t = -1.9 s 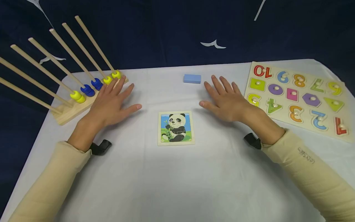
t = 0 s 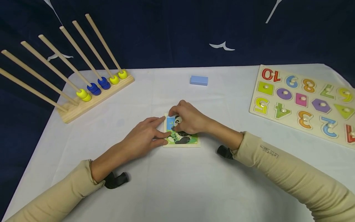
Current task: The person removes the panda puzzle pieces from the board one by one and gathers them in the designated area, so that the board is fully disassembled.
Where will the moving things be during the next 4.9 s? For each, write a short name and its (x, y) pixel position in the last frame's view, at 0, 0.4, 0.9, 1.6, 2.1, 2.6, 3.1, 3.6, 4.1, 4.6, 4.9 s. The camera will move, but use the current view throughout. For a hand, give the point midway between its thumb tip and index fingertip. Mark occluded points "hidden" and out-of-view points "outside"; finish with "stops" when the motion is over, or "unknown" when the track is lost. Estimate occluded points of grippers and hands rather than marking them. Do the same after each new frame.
sky-blue corner jigsaw piece: (171, 122) (171, 120) (171, 121) (172, 120) (189, 120) (211, 119) (212, 118) (209, 118) (210, 118) (209, 118) hidden
right hand: (176, 123) (175, 122) (176, 120) (179, 119) (196, 120) (218, 120) (218, 117) (216, 118) (215, 118) (202, 121) (190, 121)

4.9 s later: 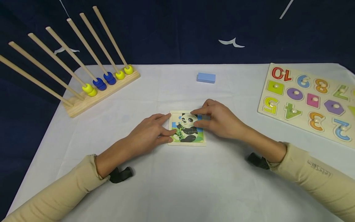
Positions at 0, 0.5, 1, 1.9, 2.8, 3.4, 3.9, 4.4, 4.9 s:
panda face jigsaw piece: (187, 118) (187, 118) (186, 119) (187, 118) (186, 117) (185, 118) (191, 122) (205, 123) (224, 118)
right hand: (197, 120) (186, 122) (186, 123) (190, 118) (190, 118) (191, 119) (197, 124) (209, 125) (229, 121)

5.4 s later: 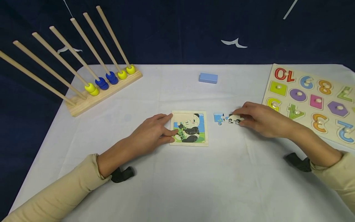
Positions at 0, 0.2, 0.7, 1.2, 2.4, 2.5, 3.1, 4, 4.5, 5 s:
right hand: (239, 120) (238, 120) (238, 119) (238, 118) (202, 123) (201, 124) (201, 125) (202, 124) (202, 119) (203, 117)

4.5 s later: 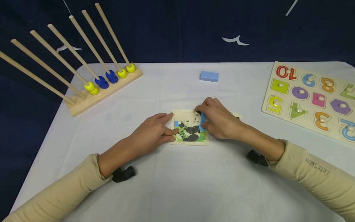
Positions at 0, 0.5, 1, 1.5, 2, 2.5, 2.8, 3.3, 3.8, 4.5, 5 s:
panda ear and sky jigsaw piece: (200, 117) (200, 116) (201, 116) (214, 118) (238, 117) (250, 118) (250, 117) stops
right hand: (203, 118) (204, 116) (207, 115) (219, 119) (242, 118) (254, 119) (253, 118) (252, 117) (250, 117) (208, 129) (186, 129)

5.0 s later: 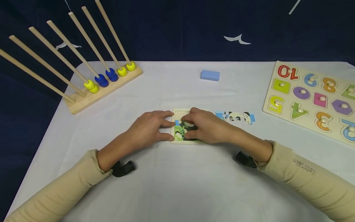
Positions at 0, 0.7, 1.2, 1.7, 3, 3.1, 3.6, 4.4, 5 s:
bamboo and sky jigsaw piece: (180, 125) (179, 125) (180, 125) (180, 125) (184, 123) (186, 123) (203, 121) (221, 129) (223, 129)
right hand: (187, 129) (187, 127) (186, 128) (187, 126) (190, 125) (192, 126) (208, 125) (226, 133) (228, 132)

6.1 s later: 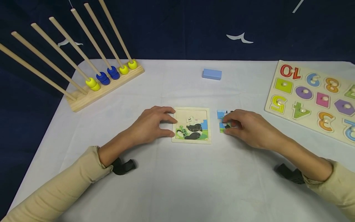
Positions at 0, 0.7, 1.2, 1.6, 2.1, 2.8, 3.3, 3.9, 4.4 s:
panda chest jigsaw piece: (192, 125) (192, 125) (192, 125) (192, 123) (191, 122) (193, 123) (204, 126) (228, 128) (243, 130)
right hand: (227, 129) (196, 127) (193, 127) (193, 127) (196, 125) (198, 124) (208, 129) (232, 132) (246, 131)

